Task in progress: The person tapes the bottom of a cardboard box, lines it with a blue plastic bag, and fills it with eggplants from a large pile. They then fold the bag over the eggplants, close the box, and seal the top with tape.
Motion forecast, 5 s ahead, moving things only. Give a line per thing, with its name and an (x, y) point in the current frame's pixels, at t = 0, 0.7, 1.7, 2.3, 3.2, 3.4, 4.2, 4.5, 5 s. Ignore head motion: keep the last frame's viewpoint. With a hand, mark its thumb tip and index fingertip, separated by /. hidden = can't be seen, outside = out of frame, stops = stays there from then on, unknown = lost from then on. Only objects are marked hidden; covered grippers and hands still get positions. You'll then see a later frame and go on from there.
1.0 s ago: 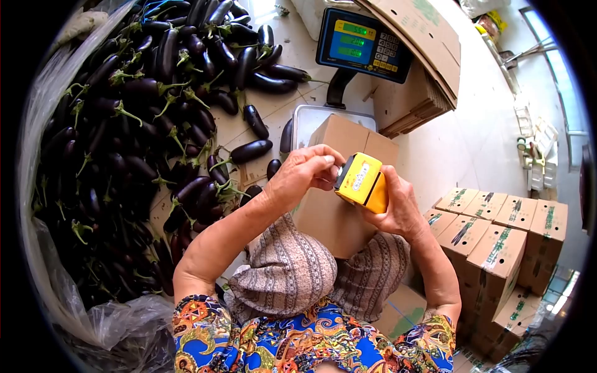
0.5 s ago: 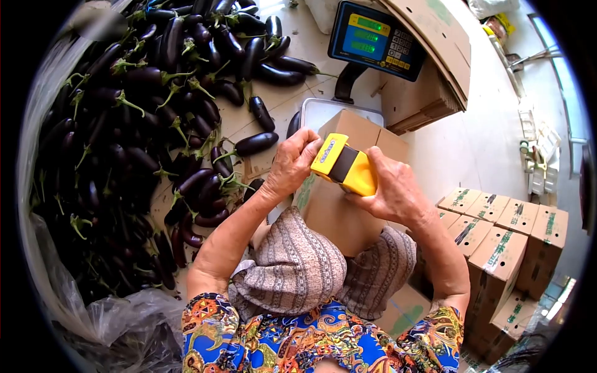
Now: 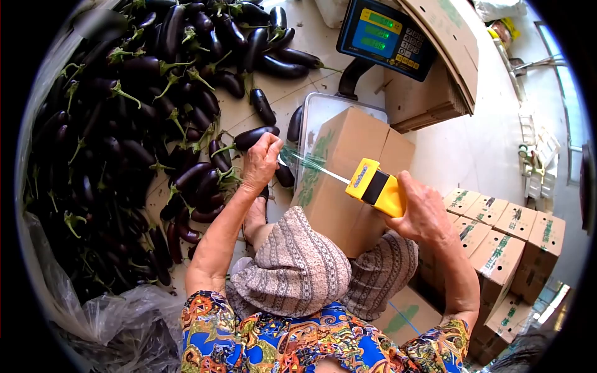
yellow tape dispenser: (375, 187) (368, 188) (372, 188) (373, 190) (417, 214) (410, 211) (414, 199) (385, 160) (400, 182)
brown cardboard box with green print: (351, 179) (352, 179) (372, 184) (370, 189) (377, 189) (391, 190) (374, 179) (390, 171) (377, 162)
left hand: (279, 141)/(278, 146) (312, 157)/(310, 151) (382, 160)/(395, 121) (386, 153)/(391, 124) (387, 149)/(388, 128) (390, 140)/(392, 121) (343, 133)/(344, 138) (353, 133)/(355, 118) (349, 119)/(341, 107)
right hand: (392, 212)/(401, 185) (385, 210)/(393, 182) (387, 207)/(397, 179) (387, 209)/(395, 181) (425, 227)/(433, 210) (413, 220)/(420, 206) (420, 219)/(432, 199) (397, 182)/(406, 167) (410, 206)/(420, 185)

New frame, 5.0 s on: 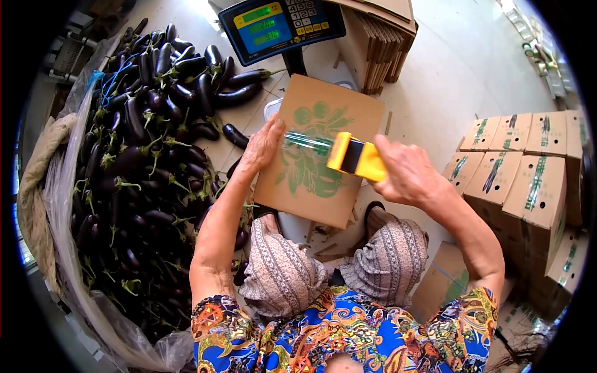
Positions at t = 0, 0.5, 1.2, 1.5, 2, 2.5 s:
yellow tape dispenser: (356, 157) (380, 168) (354, 157) (324, 148) (395, 180) (389, 183)
brown cardboard box with green print: (318, 149) (320, 150) (333, 159) (329, 156) (308, 153) (309, 153)
left hand: (279, 121)/(278, 111) (278, 121)/(281, 126) (288, 129)/(293, 128) (300, 131)/(293, 109) (273, 122)/(268, 120) (274, 121)/(273, 121)
right hand: (382, 177)/(384, 149) (385, 180)/(392, 164) (382, 177)/(387, 150) (354, 168)/(360, 138) (401, 192)/(412, 174) (400, 195)/(403, 181)

